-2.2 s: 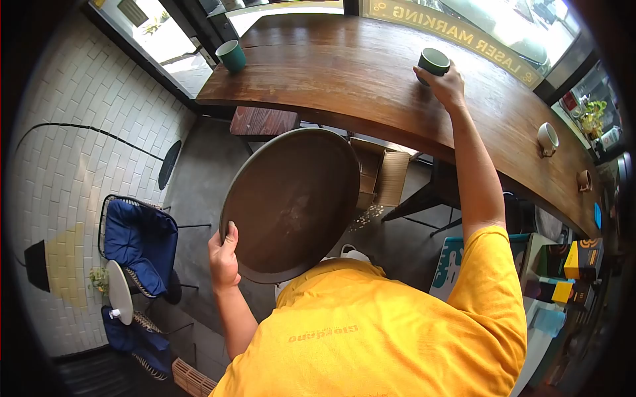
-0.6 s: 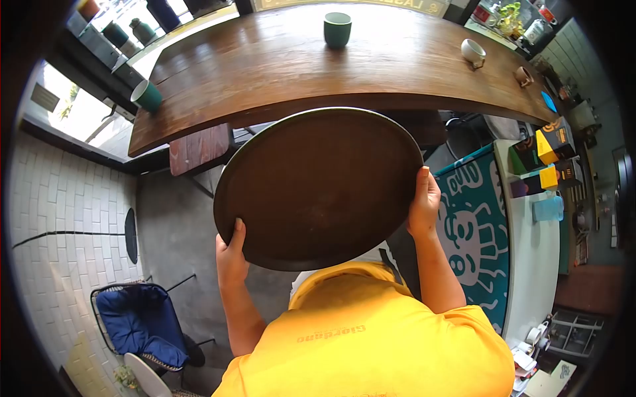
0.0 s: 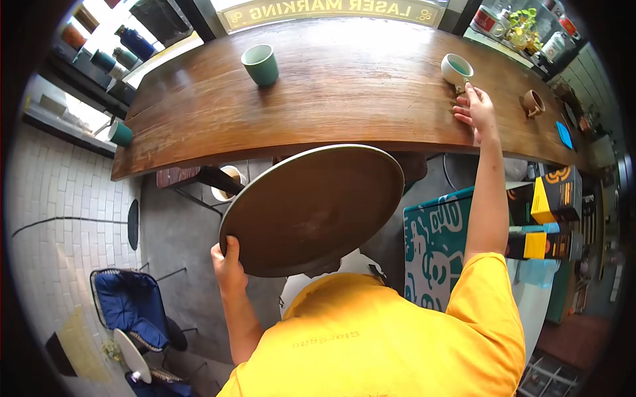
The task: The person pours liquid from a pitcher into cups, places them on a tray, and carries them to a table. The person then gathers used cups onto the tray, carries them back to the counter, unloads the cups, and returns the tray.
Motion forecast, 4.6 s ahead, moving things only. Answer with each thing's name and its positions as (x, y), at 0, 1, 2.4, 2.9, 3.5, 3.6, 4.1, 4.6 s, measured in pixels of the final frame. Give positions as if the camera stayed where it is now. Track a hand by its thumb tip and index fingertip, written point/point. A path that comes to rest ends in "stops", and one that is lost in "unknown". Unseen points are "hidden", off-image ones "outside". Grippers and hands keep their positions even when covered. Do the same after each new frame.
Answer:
round dark brown tray: (312, 210) (262, 263) (169, 276) (178, 279) (175, 297) (171, 299) (188, 293) (254, 289)
white mug with ornamented handle: (457, 70) (367, 102) (211, 181) (210, 179) (171, 224) (157, 240) (155, 283) (226, 258)
left hand: (226, 236)/(239, 245) (227, 289)/(235, 310) (156, 300)/(165, 311) (158, 312)/(169, 313) (165, 330)/(175, 324) (161, 330)/(173, 325) (164, 316)/(177, 309) (202, 315)/(218, 305)
right hand: (468, 84)/(467, 89) (398, 108)/(397, 130) (210, 187)/(217, 188) (209, 181)/(214, 178) (178, 227)/(181, 233) (163, 242)/(167, 250) (161, 283)/(173, 292) (237, 284)/(249, 263)

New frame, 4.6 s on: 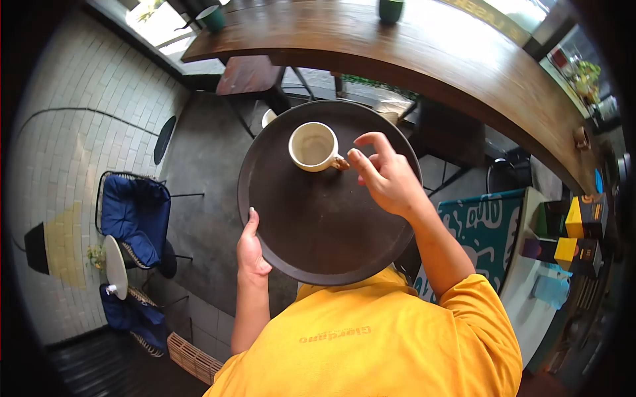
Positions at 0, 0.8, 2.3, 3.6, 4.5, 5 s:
round dark brown tray: (329, 193) (469, 139) (357, 185) (210, 209) (205, 201) (188, 200)
white mug with ornamented handle: (314, 148) (471, 92) (324, 150) (187, 228) (186, 217) (168, 206)
brown clay mug: (581, 138) (581, 138) (537, 88) (257, 106) (273, 89) (238, 112)
left hand: (253, 208)/(276, 202) (403, 99)/(420, 110) (288, 234)/(304, 220) (186, 258)/(192, 249) (174, 238)/(182, 232) (169, 248)/(175, 238)
right hand: (352, 155)/(361, 146) (576, 155)/(572, 160) (549, 107)/(541, 112) (262, 110)/(261, 115) (275, 88)/(280, 84) (250, 111)/(251, 118)

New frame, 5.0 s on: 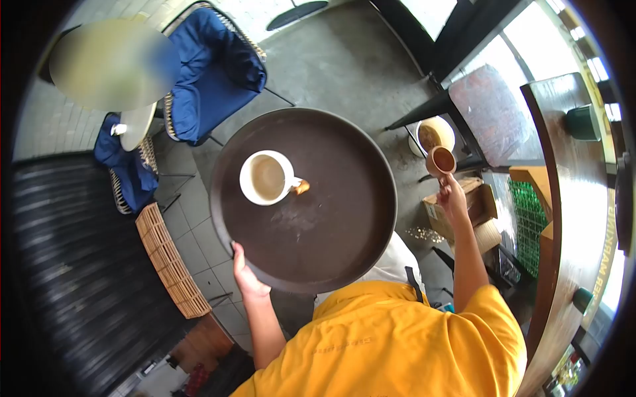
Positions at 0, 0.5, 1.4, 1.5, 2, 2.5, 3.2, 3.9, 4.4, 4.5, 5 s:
round dark brown tray: (303, 200) (316, 206) (319, 225) (313, 240) (255, 305) (206, 382) outside outside outside outside outside
white mug with ornamented handle: (267, 178) (289, 157) (289, 172) (282, 190) (214, 277) (176, 371) outside outside outside outside outside
brown clay mug: (441, 162) (368, 244) (315, 264) (311, 282) (273, 331) (221, 390) outside outside outside outside outside
left hand: (235, 244)/(249, 230) (240, 244)/(257, 224) (239, 264)/(256, 245) (235, 277)/(250, 256) (225, 339)/(231, 322) outside outside outside outside outside outside
right hand: (449, 174)/(442, 182) (404, 265)/(393, 275) (435, 146)/(443, 122) (406, 151)/(398, 123) (259, 225)/(254, 209) (174, 344)/(174, 330) (178, 376)/(180, 373) outside/(176, 396) outside outside outside

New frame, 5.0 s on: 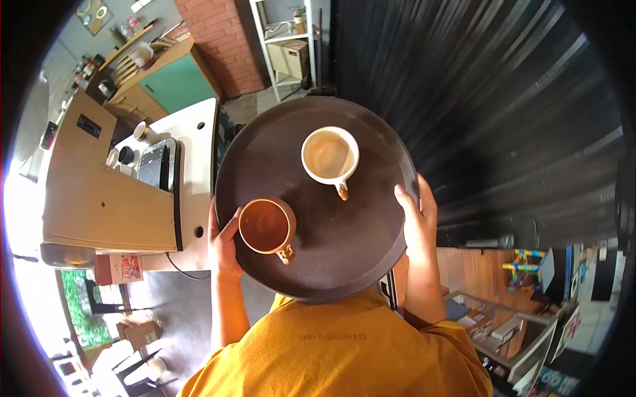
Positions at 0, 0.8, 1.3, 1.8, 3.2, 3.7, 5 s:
round dark brown tray: (316, 198) (284, 79) (280, 42) (258, 20) (130, 77) (108, 113) (102, 194)
white mug with ornamented handle: (330, 156) (283, 45) (279, 14) outside (117, 72) (94, 111) (87, 202)
brown clay mug: (267, 226) (254, 84) (256, 40) (239, 16) (123, 78) (105, 109) (99, 185)
left hand: (239, 213)/(225, 191) (234, 93)/(222, 93) (239, 48)/(231, 49) (225, 27)/(215, 30) (115, 84)/(112, 93) (101, 119)/(101, 125) (100, 186)/(106, 191)
right hand: (401, 186)/(402, 170) (326, 40)/(324, 40) (313, 10)/(312, 11) outside (132, 53)/(131, 59) (101, 94)/(101, 99) (83, 193)/(84, 198)

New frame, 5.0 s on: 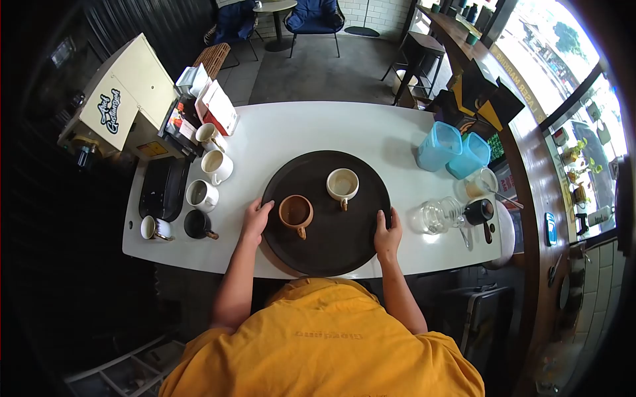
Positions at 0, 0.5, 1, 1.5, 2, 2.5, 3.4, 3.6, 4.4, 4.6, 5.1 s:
white mug with ornamented handle: (343, 185) (343, 179) (347, 180) (348, 180) (346, 174) (264, 149) (240, 149) stops
brown clay mug: (295, 211) (298, 209) (301, 204) (303, 203) (299, 210) (230, 243) (187, 256) (186, 253) (183, 244) stops
left hand: (271, 200)/(271, 198) (277, 199)/(275, 198) (278, 197)/(268, 194) (311, 218)/(314, 230) (296, 227)/(305, 234) (223, 263)/(234, 269) (183, 271)/(194, 275) (182, 267)/(193, 271) (180, 259)/(190, 264) stops
right hand: (382, 212)/(390, 206) (383, 204)/(392, 198) (378, 209)/(392, 204) (349, 199)/(352, 200) (348, 183)/(344, 198) (268, 155)/(270, 169) (240, 154)/(244, 167) (241, 155)/(249, 164) (247, 167)/(257, 165) (249, 170)/(258, 167) (253, 180)/(262, 176)

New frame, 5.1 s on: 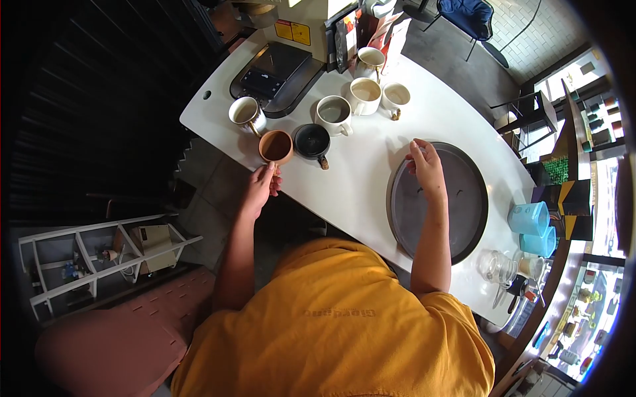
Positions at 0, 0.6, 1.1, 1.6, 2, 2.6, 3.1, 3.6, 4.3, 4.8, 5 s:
round dark brown tray: (437, 203) (437, 203) (437, 203) (438, 205) (443, 208) (366, 206) (217, 252) (160, 305) (208, 364) (222, 377) (224, 375)
left hand: (272, 164)/(280, 173) (276, 152)/(286, 163) (288, 155)/(279, 158) (392, 185)/(378, 177) (389, 196)/(387, 187) (300, 259)/(280, 243) (200, 303)/(188, 297) (171, 362)/(164, 353) outside outside outside/(247, 396)
right hand: (411, 143)/(412, 142) (437, 169)/(435, 166) (470, 209)/(471, 207) (468, 229)/(491, 226) (474, 236)/(494, 229) (440, 229)/(437, 218) (263, 250)/(272, 225) (165, 250)/(163, 245) (166, 327)/(175, 313) (184, 353)/(194, 343) (186, 353)/(196, 348)

